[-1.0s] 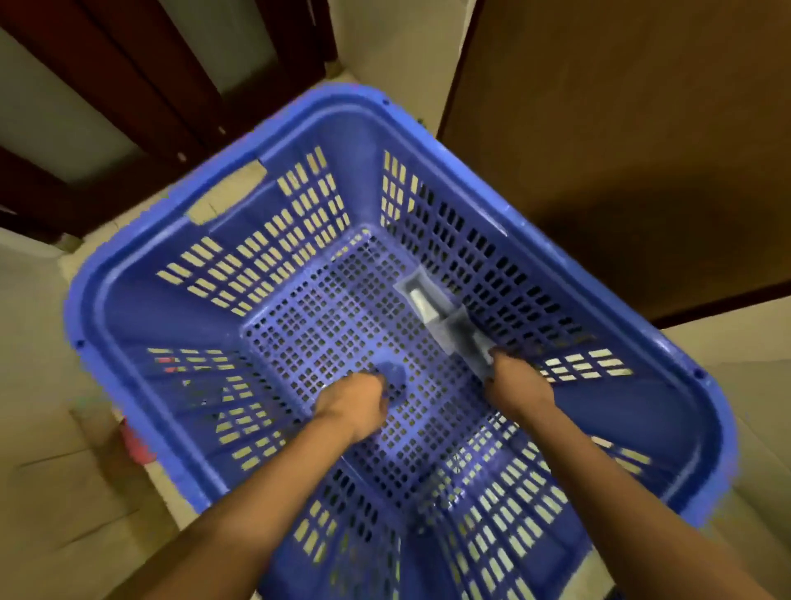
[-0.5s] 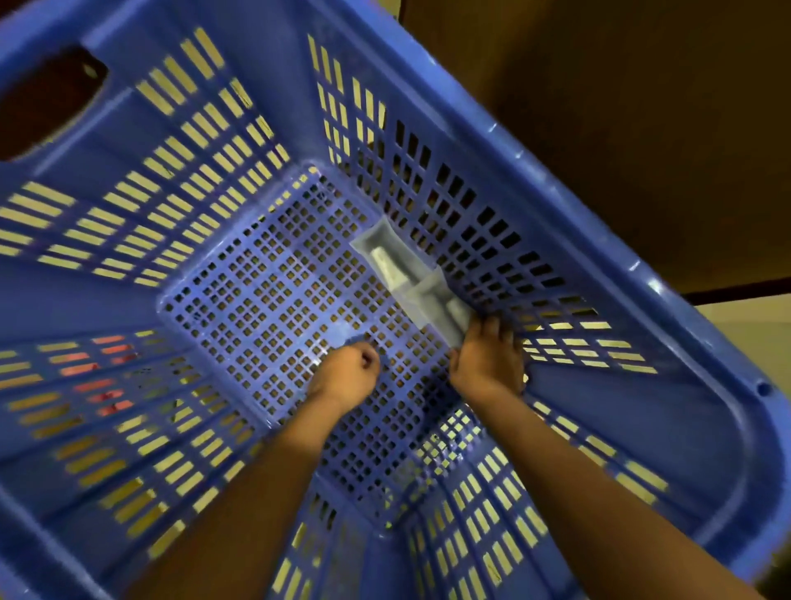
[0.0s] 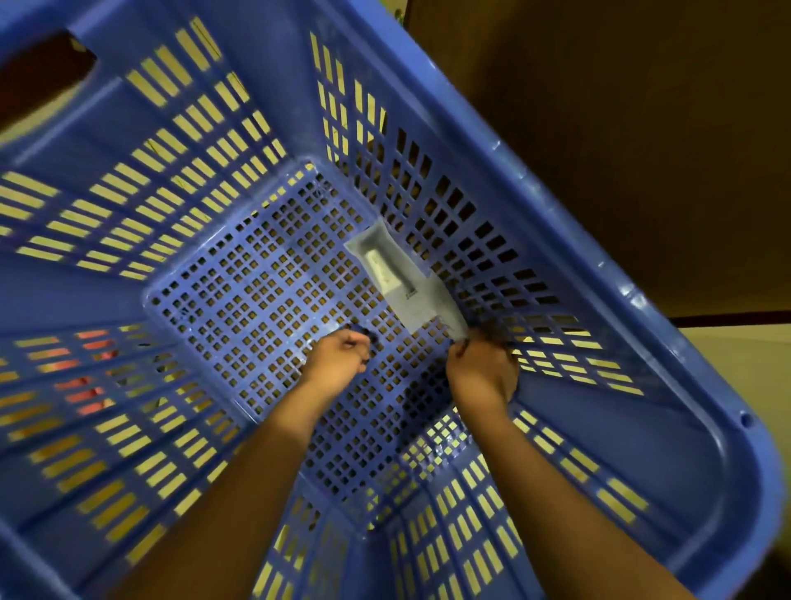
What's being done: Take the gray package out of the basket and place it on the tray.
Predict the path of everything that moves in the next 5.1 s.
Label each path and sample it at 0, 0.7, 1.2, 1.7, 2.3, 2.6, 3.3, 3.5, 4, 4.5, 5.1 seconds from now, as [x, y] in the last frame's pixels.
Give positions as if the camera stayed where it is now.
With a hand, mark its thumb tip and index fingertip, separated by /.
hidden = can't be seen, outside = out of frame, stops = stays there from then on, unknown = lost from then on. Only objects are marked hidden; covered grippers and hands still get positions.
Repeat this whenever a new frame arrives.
gray translucent toiletry package: [439, 309] [349, 357] [321, 348] [304, 343] [295, 349] [265, 369] hidden hidden hidden hidden hidden
gray translucent toiletry package: [389, 270] [389, 270] [379, 267] [373, 278] [398, 334] [357, 375] hidden hidden hidden hidden hidden
left hand: [361, 342]/[370, 341] [349, 334]/[349, 324] [322, 324]/[316, 314] [308, 319]/[306, 314] [280, 330]/[293, 311] [250, 344]/[258, 326] unknown
right hand: [464, 336]/[468, 342] [391, 351]/[384, 349] [374, 291]/[406, 249] [379, 305]/[403, 258] [383, 332]/[401, 319] [353, 362]/[358, 339] unknown

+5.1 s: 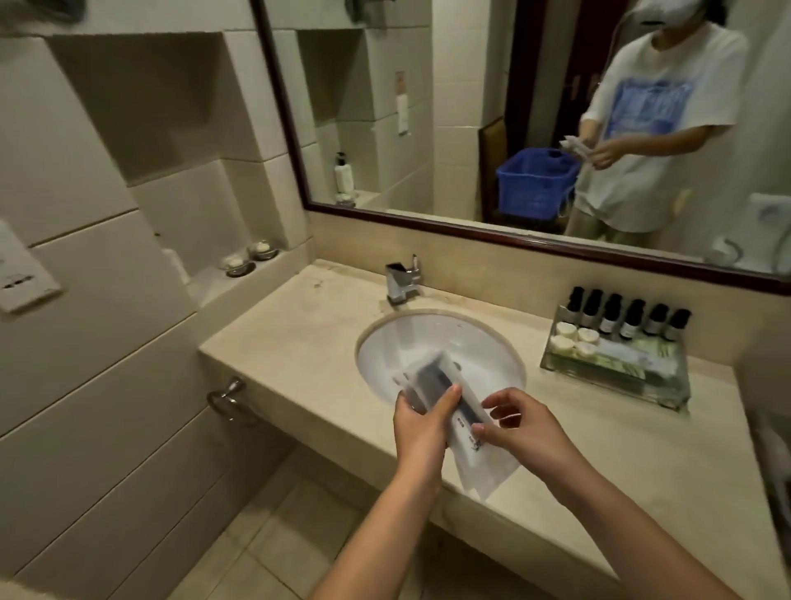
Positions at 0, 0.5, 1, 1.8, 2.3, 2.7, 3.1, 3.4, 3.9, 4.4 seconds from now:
gray translucent toiletry package: [462, 421] [540, 335] [640, 381] [658, 355] [661, 355] [656, 346] [653, 347] stops
left hand: [458, 386]/[435, 376] [517, 302]/[520, 307] [608, 351]/[598, 359] [618, 341]/[610, 332] [629, 356]/[642, 328] [626, 346]/[639, 325] [624, 341]/[642, 331] [619, 345]/[632, 338] [630, 348]/[628, 333] [622, 349]/[627, 330]
right hand: [467, 422]/[477, 404] [565, 364]/[567, 357] [682, 391]/[695, 395] [692, 369]/[688, 366] [677, 361]/[687, 349] [666, 366]/[665, 348] [667, 365]/[670, 341] [667, 368]/[664, 329] [655, 366]/[657, 332] [652, 364]/[655, 336]

